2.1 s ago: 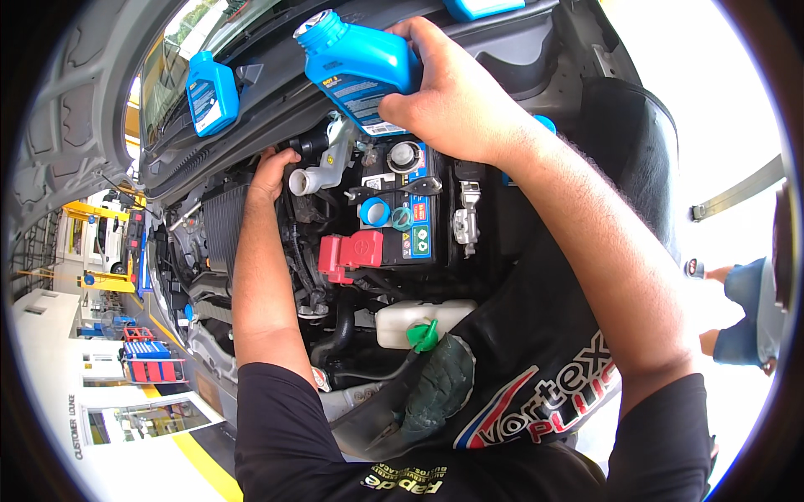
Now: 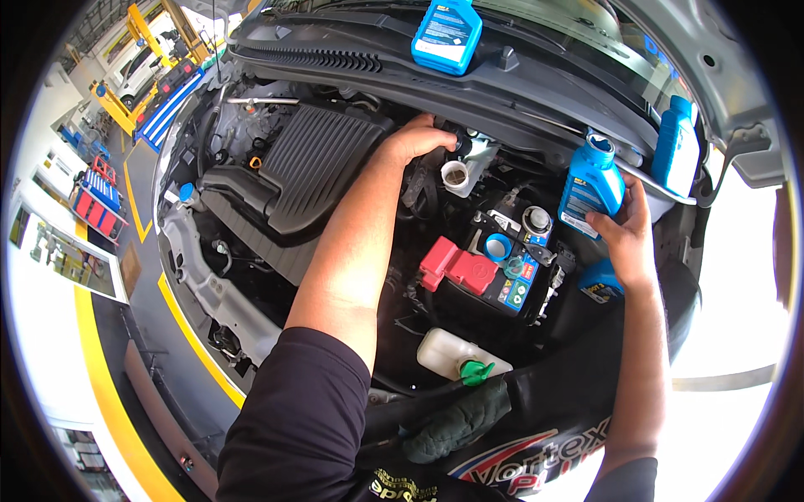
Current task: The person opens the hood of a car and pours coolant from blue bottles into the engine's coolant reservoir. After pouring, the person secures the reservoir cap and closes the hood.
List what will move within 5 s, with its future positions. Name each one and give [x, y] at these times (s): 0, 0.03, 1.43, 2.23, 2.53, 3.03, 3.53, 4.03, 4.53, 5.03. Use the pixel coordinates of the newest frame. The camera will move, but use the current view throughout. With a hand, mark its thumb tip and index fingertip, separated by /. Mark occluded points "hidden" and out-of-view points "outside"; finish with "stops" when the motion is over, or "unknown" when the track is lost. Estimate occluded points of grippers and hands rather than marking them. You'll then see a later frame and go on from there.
open blue plastic bottle: [592, 188] [591, 187] [586, 187] [583, 184] [583, 187] [581, 186] [580, 186] [586, 186] [582, 181] [585, 167]
black flashlight: [454, 138] [452, 137] [454, 140] [452, 139] [454, 141] [453, 139] [452, 139] [459, 126] [451, 136] [431, 124]
left hand: [454, 146]/[448, 130] [453, 145]/[449, 129] [452, 145]/[446, 127] [444, 142]/[439, 128] [446, 143]/[441, 128] [444, 143]/[439, 125] [446, 143]/[436, 129] [461, 140]/[457, 120] [448, 137]/[447, 125] [425, 130]/[418, 99]
right hand: [590, 215]/[605, 178] [590, 215]/[605, 177] [585, 214]/[603, 177] [580, 214]/[598, 175] [580, 216]/[599, 176] [579, 214]/[596, 173] [578, 214]/[597, 175] [587, 211]/[601, 175] [579, 208]/[594, 173] [602, 196]/[609, 162]

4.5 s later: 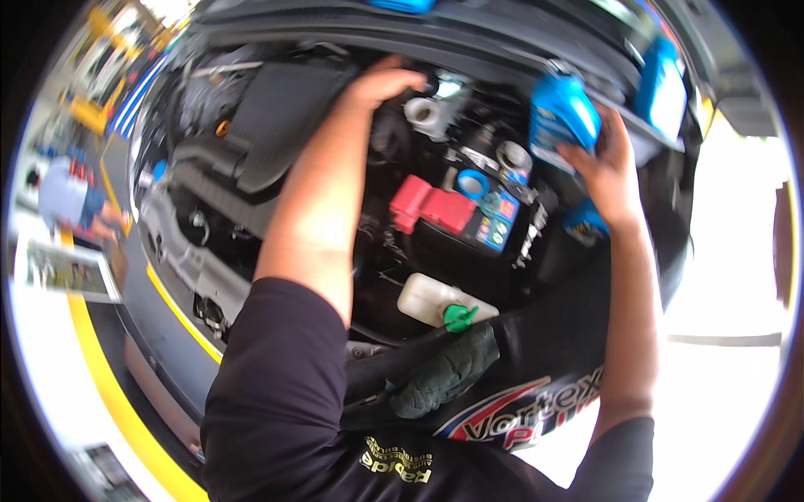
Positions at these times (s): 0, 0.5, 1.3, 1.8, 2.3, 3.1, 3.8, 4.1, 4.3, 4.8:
open blue plastic bottle: [563, 119] [568, 103] [566, 115] [568, 116] [567, 111] [559, 130] [564, 129] [575, 122] [572, 123] [563, 127]
black flashlight: [425, 82] [403, 72] [431, 82] [432, 81] [419, 83] [393, 82] [363, 165] [368, 203] [359, 212] [363, 222]
left hand: [421, 82]/[420, 72] [396, 77]/[389, 49] [428, 88]/[426, 71] [426, 87]/[425, 66] [412, 87]/[407, 70] [396, 96]/[379, 81] [375, 199]/[341, 142] [391, 237]/[343, 185] [390, 236]/[334, 192] [393, 247]/[336, 205]
right hand: [561, 146]/[575, 111] [584, 131]/[590, 98] [574, 140]/[584, 101] [572, 140]/[585, 101] [562, 142]/[579, 101] [562, 163]/[576, 123] [567, 160]/[581, 123] [572, 151]/[589, 115] [569, 151]/[588, 115] [559, 151]/[578, 121]

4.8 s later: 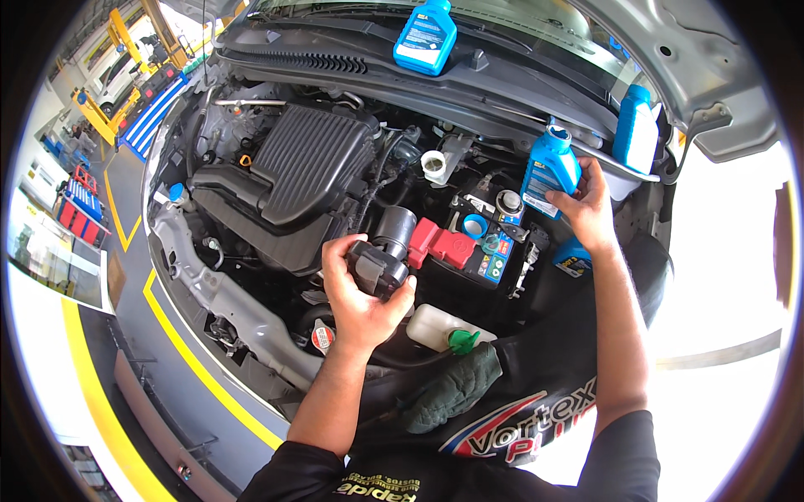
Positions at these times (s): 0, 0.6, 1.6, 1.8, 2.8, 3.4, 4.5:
open blue plastic bottle: [551, 173] [580, 173] [557, 255] [567, 267] [570, 280] stops
black flashlight: [383, 255] [379, 257] [409, 275] [406, 281] [411, 281] [413, 282] [424, 280]
left hand: [408, 278]/[361, 238] [393, 289]/[360, 230] [410, 305]/[400, 252] [413, 311]/[400, 256] [423, 304]/[402, 253] [426, 308]/[406, 254] [431, 304]/[411, 255]
right hand: [548, 194]/[565, 167] [578, 199]/[597, 158] [557, 275]/[582, 249] [578, 283]/[598, 259] [587, 224]/[574, 195] [680, 142]/[681, 130] [688, 187]/[695, 176]

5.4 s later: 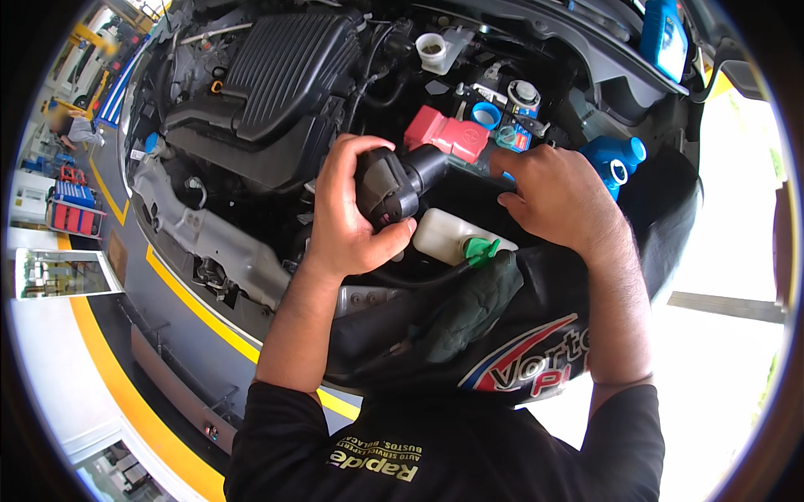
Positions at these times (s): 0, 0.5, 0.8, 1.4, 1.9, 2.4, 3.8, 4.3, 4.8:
black flashlight: [396, 183] [406, 187] [416, 186] [431, 201] [423, 192] [416, 185] stops
dark green rag: [474, 307] [474, 307] [455, 332] [460, 325] [461, 330] [455, 333] [453, 330] [455, 340] [466, 337]
left hand: [404, 219]/[387, 150] [408, 219]/[403, 155] [421, 216]/[411, 154] [430, 229]/[423, 167] [426, 222]/[413, 160] [420, 212]/[409, 157] [420, 220]/[412, 163] stops
right hand: [511, 195]/[504, 173] [496, 248]/[490, 226] [460, 353]/[449, 319] [467, 321]/[453, 316] [461, 320]/[456, 313] [452, 336]/[448, 320] [434, 327]/[449, 317] [450, 342]/[444, 330] [435, 305]/[429, 296]

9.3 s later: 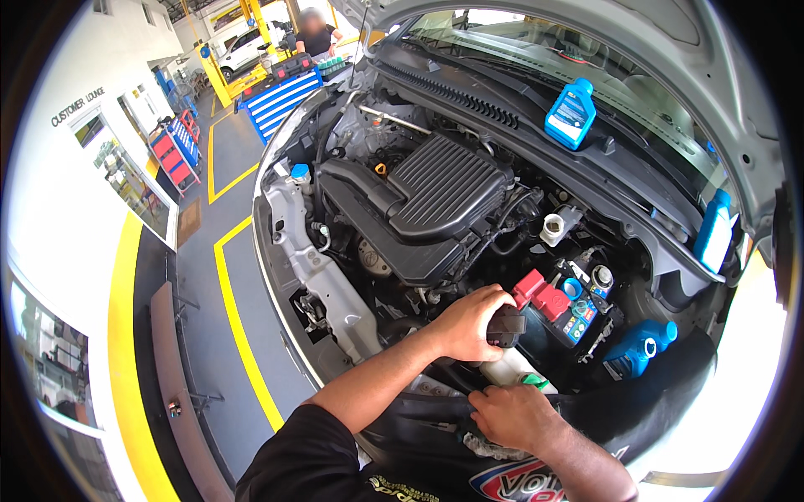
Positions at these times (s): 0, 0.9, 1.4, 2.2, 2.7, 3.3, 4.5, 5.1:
dark green rag: [494, 442] [493, 444] [483, 441] [471, 453] [503, 450] stops
right hand: [476, 417]/[482, 407] [475, 419]/[487, 408] [494, 438]/[492, 430] [484, 448]/[481, 436] [527, 397]/[524, 387] [534, 391]/[534, 380] [529, 390]/[528, 376] [530, 390]/[527, 378]

